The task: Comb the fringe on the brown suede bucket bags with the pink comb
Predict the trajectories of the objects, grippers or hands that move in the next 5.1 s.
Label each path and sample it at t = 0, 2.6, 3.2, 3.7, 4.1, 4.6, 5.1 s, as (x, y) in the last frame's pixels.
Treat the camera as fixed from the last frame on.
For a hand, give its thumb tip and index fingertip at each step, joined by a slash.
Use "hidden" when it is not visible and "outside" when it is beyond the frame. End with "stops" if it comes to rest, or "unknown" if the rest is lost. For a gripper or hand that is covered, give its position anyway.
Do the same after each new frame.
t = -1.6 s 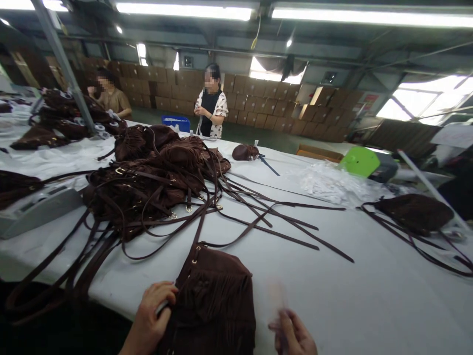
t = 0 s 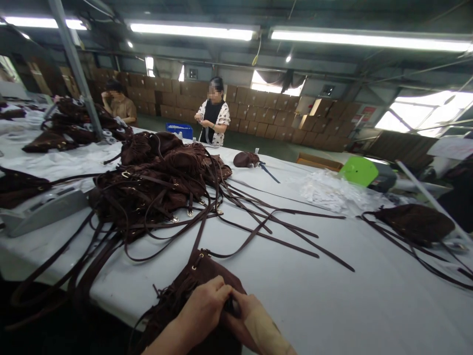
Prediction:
pink comb: hidden (226, 303) (244, 284) (267, 307) (269, 299) (256, 299) (248, 288)
brown suede fringed bucket bag: (194, 311) (185, 297) (198, 298) (200, 309) stops
left hand: (223, 295)/(232, 301) (236, 263)/(231, 270) (241, 276)/(244, 260) (246, 269)/(247, 274) (232, 299)/(228, 287) (216, 300)/(222, 294) (223, 259)/(233, 260)
right hand: (221, 310)/(219, 298) (223, 264)/(223, 258) (242, 266)/(235, 257) (276, 299)/(273, 287) (268, 283)/(269, 273) (257, 287)/(255, 284) (229, 274)/(228, 257)

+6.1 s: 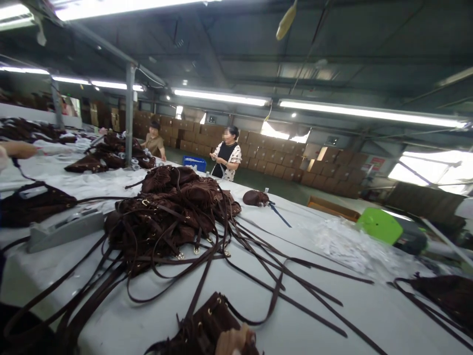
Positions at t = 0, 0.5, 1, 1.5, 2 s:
brown suede fringed bucket bag: (211, 333) outside outside outside outside
left hand: (245, 323)/(246, 323) outside/(239, 346) (228, 351)/(236, 354) (230, 311)/(229, 313) (217, 290)/(217, 288)

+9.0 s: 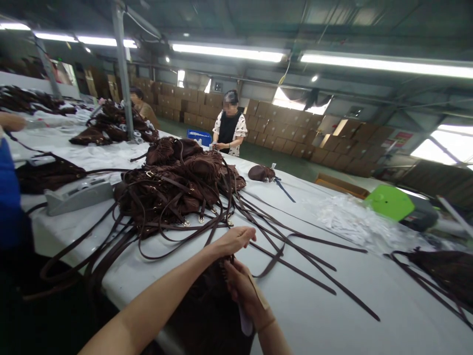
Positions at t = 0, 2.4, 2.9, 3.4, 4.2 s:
pink comb: hidden (235, 291) (210, 312) (266, 315) (269, 322)
brown suede fringed bucket bag: (213, 314) hidden hidden (222, 305) (221, 312)

